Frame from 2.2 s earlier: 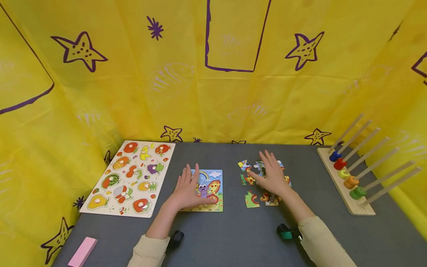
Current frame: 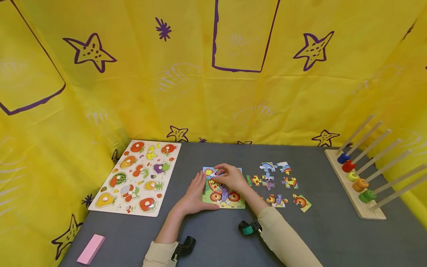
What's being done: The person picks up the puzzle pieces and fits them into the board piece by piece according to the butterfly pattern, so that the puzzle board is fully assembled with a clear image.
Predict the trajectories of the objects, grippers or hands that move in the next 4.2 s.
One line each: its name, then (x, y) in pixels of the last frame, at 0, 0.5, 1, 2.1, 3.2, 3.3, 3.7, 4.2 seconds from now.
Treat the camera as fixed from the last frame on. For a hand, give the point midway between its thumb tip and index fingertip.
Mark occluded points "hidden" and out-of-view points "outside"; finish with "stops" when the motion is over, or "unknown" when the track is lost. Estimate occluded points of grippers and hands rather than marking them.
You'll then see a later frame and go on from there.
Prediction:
blue rainbow puzzle piece: (268, 167) (268, 167) (268, 167) hidden (266, 163) (264, 162) (236, 168) (220, 174)
right hand: (211, 174) (210, 176) (210, 176) (245, 165) (267, 161) (264, 160) (237, 166) (222, 172)

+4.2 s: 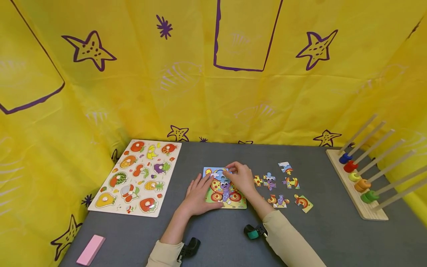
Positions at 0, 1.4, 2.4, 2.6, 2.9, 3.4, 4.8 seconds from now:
cloud corner puzzle piece: (286, 168) (286, 168) (285, 166) (285, 165) (286, 165) (265, 165) (236, 173)
left hand: (215, 191) (223, 188) (227, 188) stops
right hand: (223, 172) (223, 177) (284, 164) (286, 166) (286, 166) (265, 161) (234, 173)

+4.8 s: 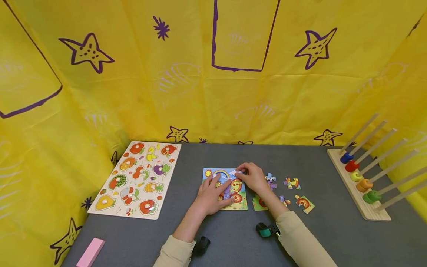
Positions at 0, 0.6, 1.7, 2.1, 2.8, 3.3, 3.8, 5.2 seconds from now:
green-edged yellow wing puzzle piece: hidden hidden hidden (256, 181) (248, 177) (216, 181) (211, 184) (213, 185)
left hand: (229, 192) (229, 191) (225, 183) (206, 197) (206, 198) (205, 195) (207, 198) (209, 198)
right hand: (234, 173) (235, 175) (243, 176) (259, 181) (250, 173) (218, 178) (212, 183) (212, 189)

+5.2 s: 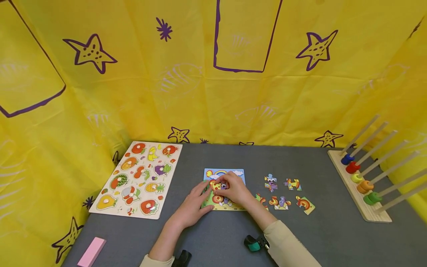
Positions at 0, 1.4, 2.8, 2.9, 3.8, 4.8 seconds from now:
purple butterfly face puzzle piece: (271, 182) (271, 181) (226, 186) stops
left hand: (210, 198) (214, 199) (216, 200) (216, 200) (218, 200) (222, 198)
right hand: (213, 190) (271, 184) (224, 184) (224, 185) (223, 184) (247, 177)

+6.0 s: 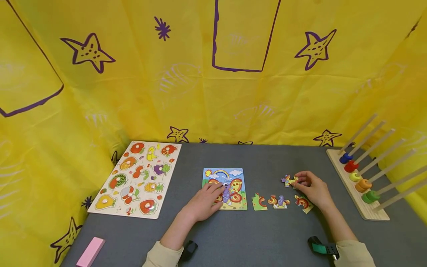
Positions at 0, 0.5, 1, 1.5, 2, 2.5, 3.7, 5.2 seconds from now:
yellow wing puzzle piece with purple tab: (290, 180) (245, 183) (235, 185) stops
green corner puzzle piece: (260, 202) (260, 202) (260, 202) (260, 202) (260, 202) (260, 202) (259, 202) (210, 196)
left hand: (221, 197) (221, 196) (223, 196) (224, 196) (223, 196) (223, 196) (204, 204) (206, 214)
right hand: (293, 181) (248, 180) (237, 183) (236, 184) (236, 185) (235, 187) (260, 204) (212, 196)

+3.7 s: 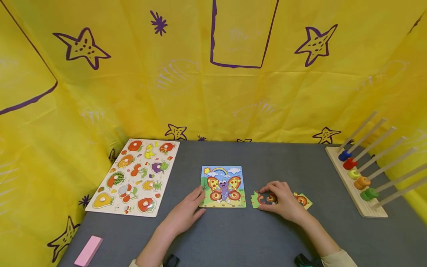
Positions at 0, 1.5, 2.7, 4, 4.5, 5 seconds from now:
green corner puzzle piece: (258, 200) (208, 195) (209, 198) (212, 198) stops
left hand: (203, 203) (204, 213) (205, 214) (208, 208) stops
right hand: (258, 202) (210, 194) (210, 193) (243, 189) (281, 201) (278, 198)

